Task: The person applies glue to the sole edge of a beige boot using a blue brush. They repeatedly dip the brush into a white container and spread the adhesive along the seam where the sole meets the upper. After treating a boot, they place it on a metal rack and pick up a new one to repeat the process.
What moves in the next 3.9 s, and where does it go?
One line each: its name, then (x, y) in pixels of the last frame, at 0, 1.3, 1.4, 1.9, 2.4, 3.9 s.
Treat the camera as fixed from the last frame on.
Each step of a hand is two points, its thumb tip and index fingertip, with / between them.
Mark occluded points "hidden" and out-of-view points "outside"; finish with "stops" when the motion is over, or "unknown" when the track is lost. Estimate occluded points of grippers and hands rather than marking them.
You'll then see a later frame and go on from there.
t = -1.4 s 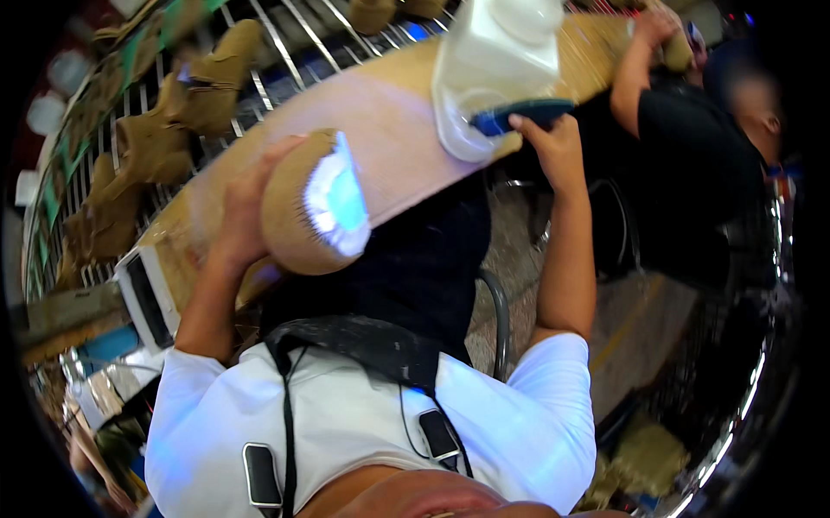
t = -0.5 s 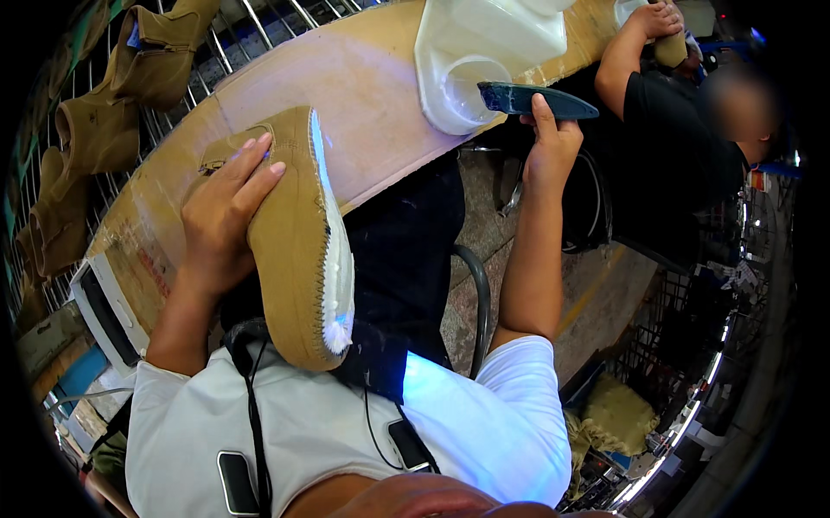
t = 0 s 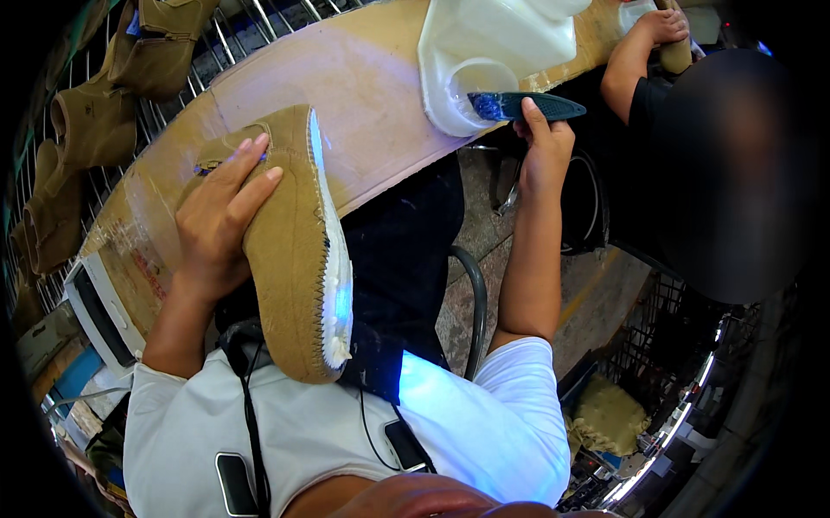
blue glue brush: (525, 106) (380, 154) (381, 160) (390, 126) (386, 126) (381, 205)
beige suede boot: (292, 240) (287, 246) (288, 247) (285, 248) (284, 248) (286, 262)
left hand: (281, 209)/(277, 168) (279, 227)/(296, 208) (279, 227)/(296, 207) (276, 226)/(293, 209) (277, 228)/(294, 211) (276, 237)/(290, 216)
right hand: (527, 101)/(525, 102) (396, 153)/(394, 137) (399, 161)/(396, 142) (397, 123)/(401, 117) (395, 122)/(397, 120) (397, 209)/(392, 186)

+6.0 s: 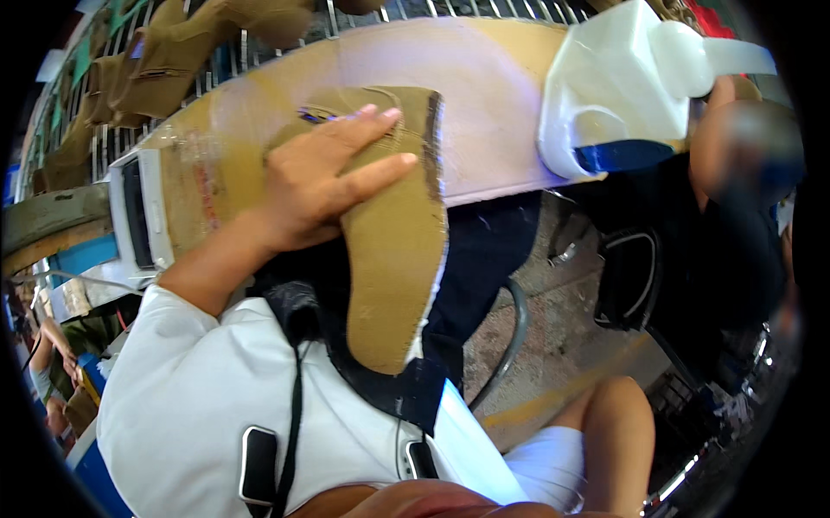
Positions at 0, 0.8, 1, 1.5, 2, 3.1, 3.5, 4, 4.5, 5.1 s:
blue glue brush: (622, 155) (615, 158) (617, 149) (598, 181) (532, 208) (609, 332) (610, 253) (692, 267) (713, 194) (721, 147)
beige suede boot: (386, 218) (383, 210) (383, 211) (383, 212) (389, 217) (429, 221) (446, 205) (509, 175) (545, 93) (512, 60)
left hand: (376, 195)/(413, 157) (381, 181)/(398, 143) (382, 180)/(400, 142) (380, 190)/(407, 151) (381, 185)/(414, 157) (394, 174)/(436, 121) (412, 165)/(456, 108) (430, 138)/(478, 75) (458, 102)/(510, 28) (447, 109)/(480, 8)

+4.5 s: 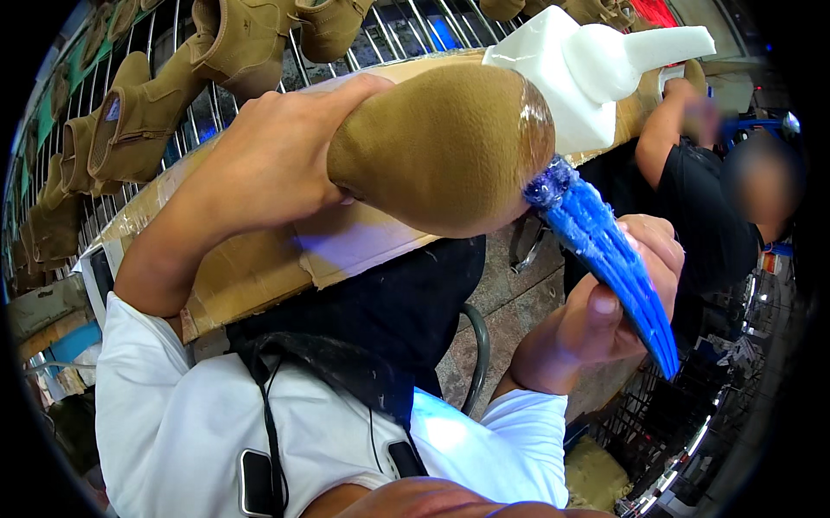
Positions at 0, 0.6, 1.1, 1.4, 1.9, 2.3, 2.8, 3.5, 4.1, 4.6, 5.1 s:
blue glue brush: (607, 253) (603, 213) (557, 196) (548, 204) (533, 168) (523, 269) (500, 319) (501, 354) (579, 246) (537, 216) (494, 282)
beige suede boot: (438, 150) (399, 126) (305, 131) (330, 228) (361, 247) (353, 240) (357, 265) (349, 278) (355, 260) (327, 244) (329, 257)
left hand: (356, 179)/(393, 92) (347, 187)/(361, 79) (298, 185)/(280, 80) (310, 260)/(315, 153) (325, 309)/(342, 184) (324, 301)/(337, 173) (339, 293)/(353, 160) (338, 273)/(357, 167) (342, 247)/(351, 155) (310, 189)/(328, 158) (313, 191)/(337, 164)
right hand: (592, 295)/(621, 236) (586, 265)/(634, 182) (552, 195)/(562, 184) (538, 200)/(540, 198) (550, 173)/(547, 159) (530, 299)/(537, 244) (492, 356)/(498, 307) (482, 380)/(506, 326) (567, 244)/(577, 231) (526, 216)/(532, 207) (490, 304)/(499, 264)

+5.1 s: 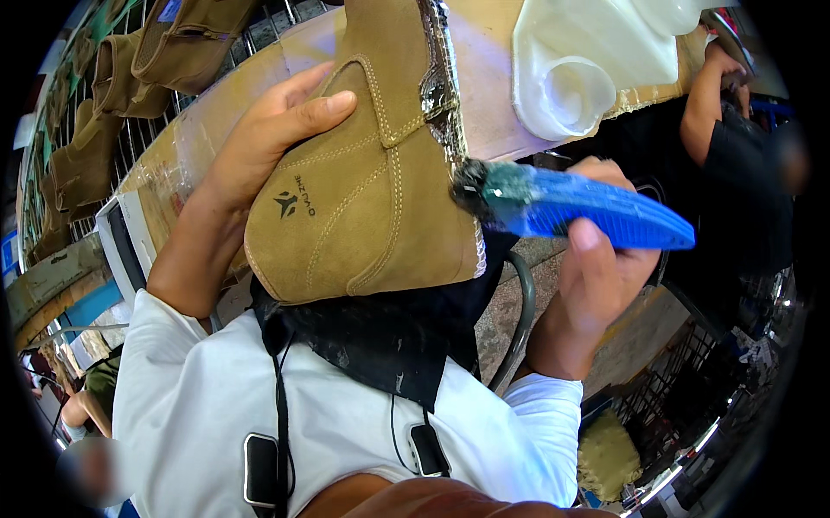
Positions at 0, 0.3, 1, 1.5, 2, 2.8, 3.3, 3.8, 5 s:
blue glue brush: (573, 207) (592, 267) (642, 293) (667, 251) (537, 171) (669, 237) (681, 214) (666, 210) (568, 97)
beige suede boot: (370, 175) (367, 174) (372, 173) (337, 153) (361, 171) outside outside outside hidden
left hand: (352, 91)/(379, 74) (334, 68)/(374, 69) (330, 73)/(393, 83) (391, 143)/(435, 139) (390, 176)/(432, 169) outside outside outside outside
right hand: (570, 234)/(578, 187) (572, 309)/(600, 246) (637, 312)/(684, 270) (663, 278)/(711, 223) (610, 197)/(578, 165) (682, 260)/(675, 233) (693, 228)/(684, 214) (680, 226)/(671, 210) (567, 99)/(584, 86)

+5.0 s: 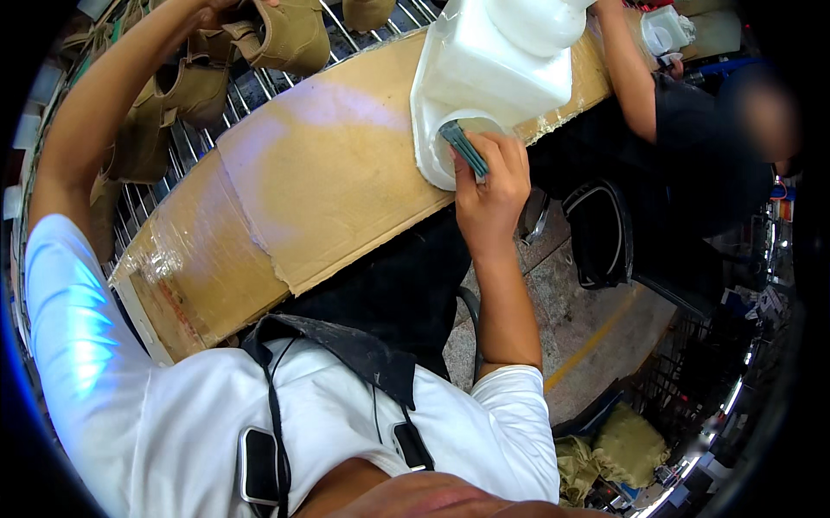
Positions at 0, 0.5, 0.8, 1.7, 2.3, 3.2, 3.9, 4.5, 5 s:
blue glue brush: (463, 149) (478, 143) (467, 143) (513, 144) (531, 157) (391, 163) (394, 244) (403, 281) (421, 322)
beige suede boot: (285, 32) (216, 112) (230, 241) (200, 253) (181, 258) (307, 278) (311, 280) (313, 282) (325, 284)
left hand: outside (128, 146)/(141, 92) (171, 225)/(189, 213) (198, 277)/(222, 221) (205, 251)/(184, 203) (294, 269)/(305, 268) (297, 269)/(307, 268) (297, 266)/(309, 261) (294, 258)/(313, 239)
right hand: (464, 150)/(475, 135) (469, 151)/(479, 140) (467, 150)/(475, 142) (509, 143)/(512, 136) (532, 152)/(529, 150) (398, 155)/(397, 161) (405, 252)/(399, 230) (412, 300)/(409, 264) (428, 357)/(433, 299)

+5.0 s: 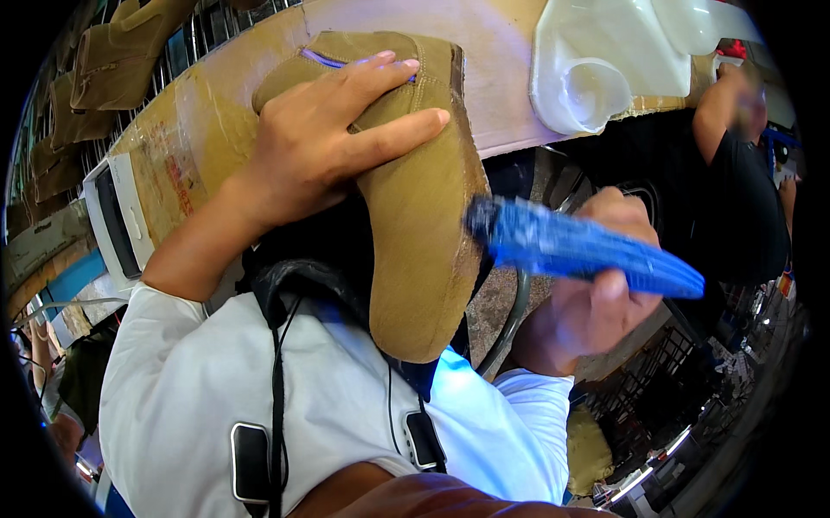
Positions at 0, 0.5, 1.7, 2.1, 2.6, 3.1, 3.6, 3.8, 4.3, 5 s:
blue glue brush: (584, 246) (548, 278) (704, 246) (635, 130) (606, 136) (639, 140) (609, 232) (589, 252) (591, 278) (609, 116)
beige suede boot: (409, 188) (431, 179) (549, 86) outside (417, 140) (428, 151) (428, 151) (428, 158) (413, 164) (400, 153)
left hand: (385, 144)/(439, 119) (402, 134)/(446, 74) (450, 76)/outside (330, 67)/(335, 2) (378, 210)/(407, 76) (376, 237)/(419, 89) (403, 212)/(430, 59) (419, 198)/(442, 57) (422, 153)/(437, 60) (396, 99)/(409, 80)
right hand: (599, 287)/(589, 225) (527, 287)/(576, 282) (707, 337)/(717, 251) (631, 132)/(642, 123) (632, 141)/(617, 130) (668, 165)/(665, 133) (618, 285)/(611, 224) (597, 306)/(596, 245) (588, 327)/(606, 261) (611, 122)/(620, 112)

